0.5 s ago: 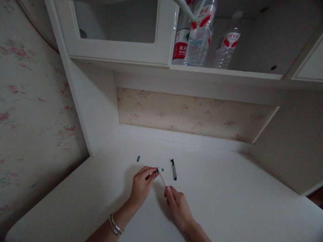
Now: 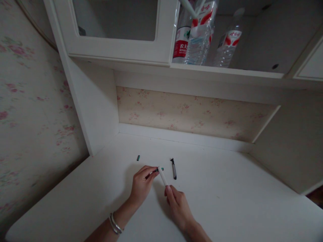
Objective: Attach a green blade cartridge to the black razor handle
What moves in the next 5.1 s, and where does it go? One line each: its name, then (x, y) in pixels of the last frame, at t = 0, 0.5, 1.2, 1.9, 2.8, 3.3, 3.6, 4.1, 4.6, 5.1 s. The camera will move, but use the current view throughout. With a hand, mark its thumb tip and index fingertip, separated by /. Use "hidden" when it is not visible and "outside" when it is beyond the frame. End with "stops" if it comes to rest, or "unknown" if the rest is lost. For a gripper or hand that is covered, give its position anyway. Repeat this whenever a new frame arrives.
white toothbrush: (166, 184) (169, 182) (167, 184) (165, 185) (169, 181) (183, 173) (208, 172) (212, 179) stops
green blade cartridge: (160, 169) (158, 170) (160, 170) (161, 170) (158, 169) (160, 169) (160, 169) (162, 171) (162, 171) (166, 178)
left hand: (157, 172)/(159, 170) (158, 172)/(159, 170) (158, 171)/(159, 170) (158, 172)/(159, 172) (157, 171)/(158, 169) (156, 171)/(158, 169) (157, 171)/(158, 169) (159, 173)/(159, 170) (159, 173)/(160, 171) (165, 179)/(166, 177)
right hand: (168, 186)/(166, 199) (170, 185)/(169, 198) (169, 185)/(167, 198) (167, 187)/(166, 199) (170, 185)/(168, 198) (183, 176)/(179, 177) (208, 175)/(207, 170) (216, 183)/(213, 183) (216, 183)/(215, 185) (187, 182)/(183, 176)

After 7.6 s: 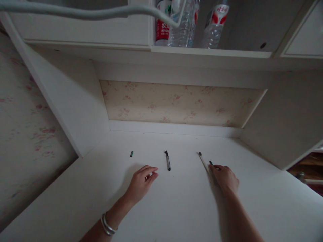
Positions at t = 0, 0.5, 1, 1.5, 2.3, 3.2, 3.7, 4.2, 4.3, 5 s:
green blade cartridge: (131, 154) (131, 154) (132, 152) (133, 151) (143, 152) (150, 160) (147, 158) (150, 161) (151, 161) (153, 164)
black razor handle: (168, 161) (168, 161) (168, 161) (168, 161) (168, 161) (168, 164) (163, 176) (159, 182) stops
left hand: (157, 173)/(159, 170) (136, 156)/(138, 150) (132, 156)/(135, 147) (131, 155)/(137, 147) (147, 155)/(143, 145) (154, 162)/(152, 155) (144, 158)/(148, 154) (147, 162)/(152, 156) (147, 162)/(153, 157) (151, 167)/(155, 158)
right hand: (211, 165)/(213, 167) (211, 161)/(210, 162) (205, 161)/(203, 163) (202, 162)/(200, 164) (169, 157)/(172, 156) (165, 163)/(167, 159) (162, 164)/(158, 172) (157, 170)/(156, 181) (158, 170)/(157, 180) (159, 170)/(157, 178)

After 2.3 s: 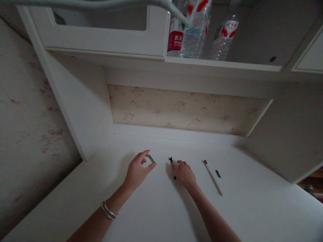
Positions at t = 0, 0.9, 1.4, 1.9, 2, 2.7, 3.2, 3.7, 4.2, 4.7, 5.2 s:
green blade cartridge: (151, 159) (158, 169) (155, 167) (159, 170) (160, 170) (164, 174) stops
black razor handle: (173, 168) (174, 173) (171, 186) (167, 192) (168, 192) (169, 191) stops
left hand: (154, 163)/(149, 151) (161, 170)/(159, 163) (151, 166)/(154, 161) (155, 170)/(159, 164) (155, 170)/(159, 164) (159, 175)/(162, 166) (159, 177)/(162, 167) stops
right hand: (174, 164)/(177, 163) (172, 171)/(173, 166) (170, 173)/(165, 181) (165, 179)/(164, 191) (166, 179)/(165, 190) (168, 180)/(164, 188) (168, 179)/(164, 188) (168, 180)/(164, 189) stops

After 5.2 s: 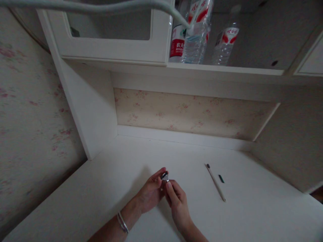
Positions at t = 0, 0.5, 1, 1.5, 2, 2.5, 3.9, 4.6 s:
black razor handle: (170, 190) (170, 192) (169, 195) (170, 197) (172, 197) (171, 194) stops
left hand: (160, 179)/(163, 169) (161, 180)/(166, 171) (160, 185)/(164, 173) (159, 183)/(163, 172) (158, 182)/(163, 170) (159, 187)/(164, 172) stops
right hand: (168, 183)/(162, 189) (169, 182)/(165, 191) (167, 182)/(167, 197) (168, 182)/(165, 194) (170, 182)/(167, 192) (169, 183)/(166, 194) (167, 184)/(165, 196) (167, 184)/(163, 194)

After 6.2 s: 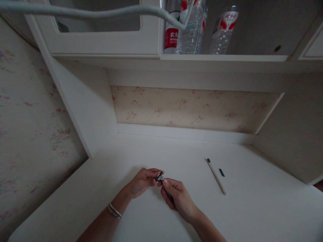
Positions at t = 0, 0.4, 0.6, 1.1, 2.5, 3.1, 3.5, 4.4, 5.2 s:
green blade cartridge: (159, 175) (158, 178) (159, 175) (159, 172) (159, 170) (160, 169) (191, 154) (207, 161) (205, 161)
black razor handle: (168, 192) (167, 193) (168, 192) (168, 189) (164, 187) (164, 186) (195, 167) (209, 173) (209, 174)
left hand: (157, 183)/(163, 177) (157, 184)/(161, 179) (156, 181)/(162, 174) (156, 178)/(159, 165) (162, 171)/(162, 170) (161, 172)/(161, 168) (162, 174)/(163, 169) (164, 182)/(167, 177) (158, 189)/(169, 178)
right hand: (165, 179)/(161, 193) (165, 180)/(159, 191) (166, 177)/(160, 190) (162, 182)/(158, 184) (165, 176)/(160, 184) (160, 183)/(158, 177) (192, 164)/(192, 162) (207, 169)/(209, 171) (166, 193)/(157, 189)

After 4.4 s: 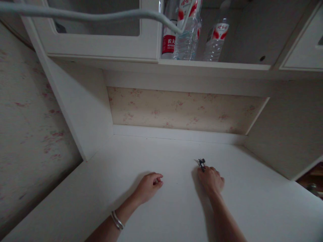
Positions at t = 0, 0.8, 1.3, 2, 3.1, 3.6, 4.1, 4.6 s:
left hand: (162, 183)/(164, 178) (155, 190)/(166, 179) (158, 190)/(162, 187) stops
right hand: (202, 169)/(204, 171) (163, 194)/(154, 190) (166, 200)/(156, 200) stops

